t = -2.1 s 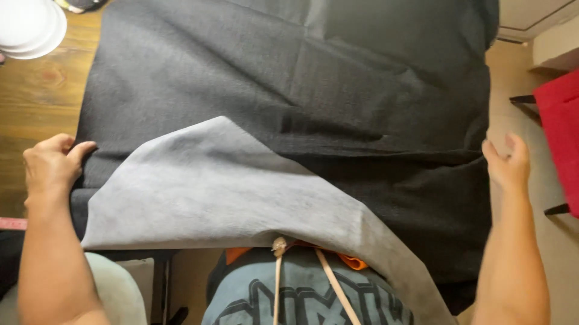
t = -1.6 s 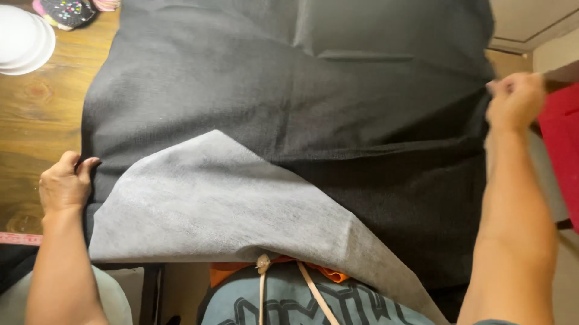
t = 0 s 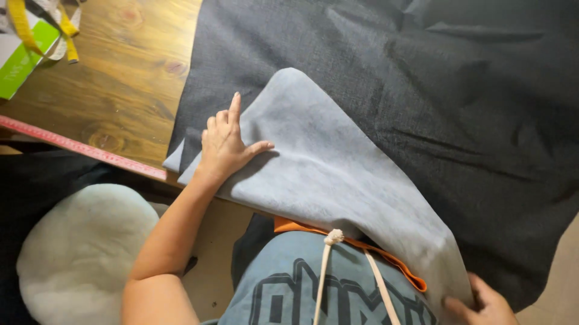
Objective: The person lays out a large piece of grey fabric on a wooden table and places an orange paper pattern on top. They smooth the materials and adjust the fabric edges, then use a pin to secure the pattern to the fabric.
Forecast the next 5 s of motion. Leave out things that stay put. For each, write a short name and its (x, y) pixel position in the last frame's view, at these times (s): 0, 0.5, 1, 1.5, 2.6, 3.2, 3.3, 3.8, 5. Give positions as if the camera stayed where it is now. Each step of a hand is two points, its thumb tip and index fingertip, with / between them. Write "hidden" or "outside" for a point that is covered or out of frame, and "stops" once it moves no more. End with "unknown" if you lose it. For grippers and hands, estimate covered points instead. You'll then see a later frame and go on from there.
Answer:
large black fabric with grey backing: (371, 135) (357, 150) (327, 96) (377, 79) (387, 93) (356, 91) (371, 89) (386, 76) (372, 77)
left hand: (272, 146)/(235, 96) (129, 65)/(124, 67) (109, 28)/(87, 13) (251, 114)/(224, 81) (265, 114)/(222, 74) (290, 55)/(284, 19) (303, 66)/(297, 29) (276, 36)/(269, 15) (181, 167)/(150, 154)

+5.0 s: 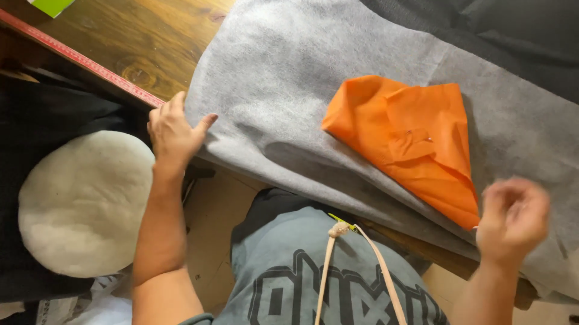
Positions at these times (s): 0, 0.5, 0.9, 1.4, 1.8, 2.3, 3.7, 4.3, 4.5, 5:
large black fabric with grey backing: (425, 63) (418, 76) (400, 66) (370, 58) (374, 71) (397, 69) (415, 73) (430, 65) (428, 66) (409, 60)
orange paper pattern: (407, 140) (407, 140) (407, 140) (407, 140) (407, 140) (407, 140) (407, 140) (407, 140) (407, 140) (392, 112)
left hand: (220, 119)/(192, 101) (157, 100)/(163, 83) (150, 92)/(153, 71) (115, 74)/(101, 80) (179, 17)/(160, 39) (228, 5)/outside (235, 25)/(241, 14) outside outside (342, 120)/(329, 109)
right hand: (491, 191)/(502, 189) (459, 254)/(487, 248) (493, 232)/(498, 230) (424, 314)/(416, 305) (472, 231)/(510, 228) (535, 208)/(535, 203) (473, 188)/(484, 182) (456, 194)/(464, 179) (457, 191)/(462, 179) (370, 156)/(407, 128)

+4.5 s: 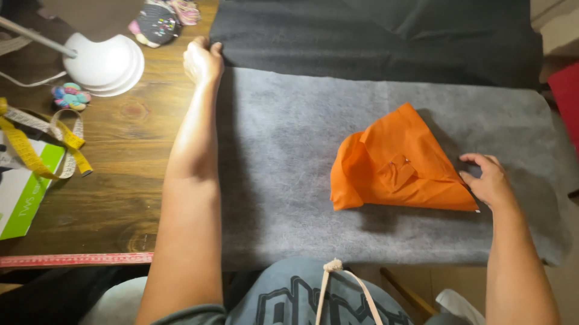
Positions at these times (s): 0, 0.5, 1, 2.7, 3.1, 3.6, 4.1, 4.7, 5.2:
large black fabric with grey backing: (385, 90) (382, 106) (382, 106) (382, 106) (382, 106) (382, 106) (382, 106) (382, 106) (393, 120)
orange paper pattern: (401, 169) (407, 164) (407, 173) (351, 167) (328, 185) (318, 174) (322, 162) (315, 159) (315, 159)
left hand: (218, 44)/(210, 44) (350, 173)/(331, 168) (339, 169)/(331, 160) (195, 172)/(198, 180) (204, 219)/(218, 212) (206, 198)/(195, 184) (206, 181)/(202, 179) (185, 191)/(184, 191) (185, 213)/(190, 216)
right hand: (464, 174)/(461, 161) (389, 189)/(407, 154) (443, 136)/(448, 156) (508, 178)/(509, 176) (470, 204)/(456, 199) (444, 174)/(461, 163) (443, 165)/(457, 158) (455, 164)/(469, 157) (481, 235)/(501, 216)

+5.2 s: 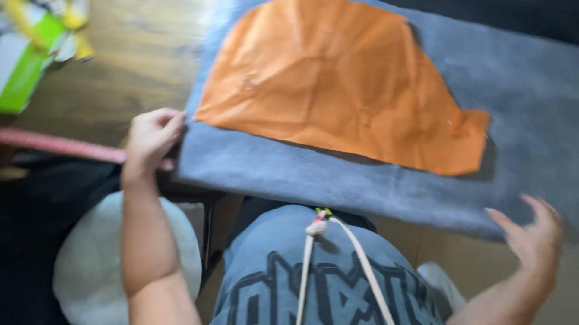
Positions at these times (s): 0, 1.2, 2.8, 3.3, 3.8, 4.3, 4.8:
large black fabric with grey backing: (434, 50) (460, 66) (406, 51) (409, 16) (408, 31) stops
orange paper pattern: (335, 86) (335, 86) (335, 86) (335, 86) (335, 86) (318, 93) (319, 99)
left hand: (183, 119)/(188, 124) (133, 106)/(150, 95) outside outside (332, 141)/(336, 89) (268, 124)/(241, 91) (201, 124)/(185, 119)
right hand: (493, 212)/(523, 197) (495, 187)/(503, 194) (539, 26)/(576, 6) outside (514, 12)/outside (446, 146)/(478, 141) (447, 152)/(461, 145)

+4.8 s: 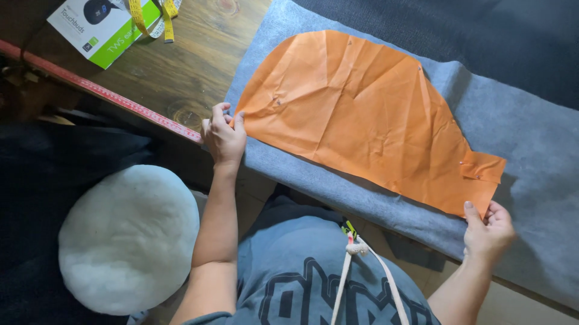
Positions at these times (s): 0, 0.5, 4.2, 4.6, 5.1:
large black fabric with grey backing: (448, 81) (448, 81) (439, 99) (432, 100) (445, 92)
orange paper pattern: (357, 117) (356, 132) (361, 157) (348, 148) (348, 148)
left hand: (241, 115)/(228, 106) (234, 134)/(214, 116) (219, 122)/(207, 123) (210, 124)/(198, 121) (235, 85)/(237, 85)
right hand: (469, 202)/(484, 199) (470, 216)/(507, 216) outside outside outside

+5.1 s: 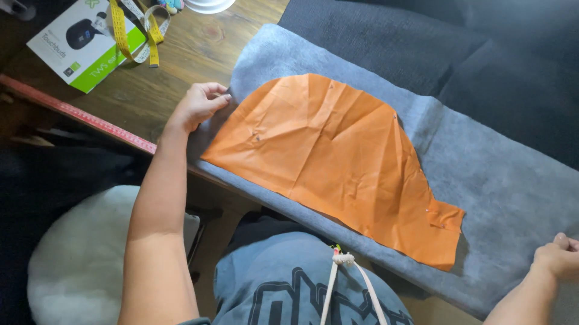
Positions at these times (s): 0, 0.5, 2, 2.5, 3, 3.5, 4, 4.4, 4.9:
large black fabric with grey backing: (425, 108) (426, 115) (429, 113) (427, 116) (432, 124) (428, 129) (435, 138) (434, 122) (431, 132)
left hand: (230, 98)/(232, 98) (235, 118)/(226, 118) (293, 24)/(284, 31) (290, 9)/(282, 26) (289, 37)/(280, 33) (262, 69)/(258, 57) (247, 113)/(232, 118) (244, 122)/(228, 125) (361, 75)/(364, 42)
right hand: (566, 232)/(563, 238) (554, 246)/(559, 242) (438, 116)/(446, 118) (432, 126)/(447, 121) (420, 147)/(425, 135) (409, 168)/(421, 161) (416, 177)/(421, 165) (544, 21)/outside (475, 114)/(462, 114)

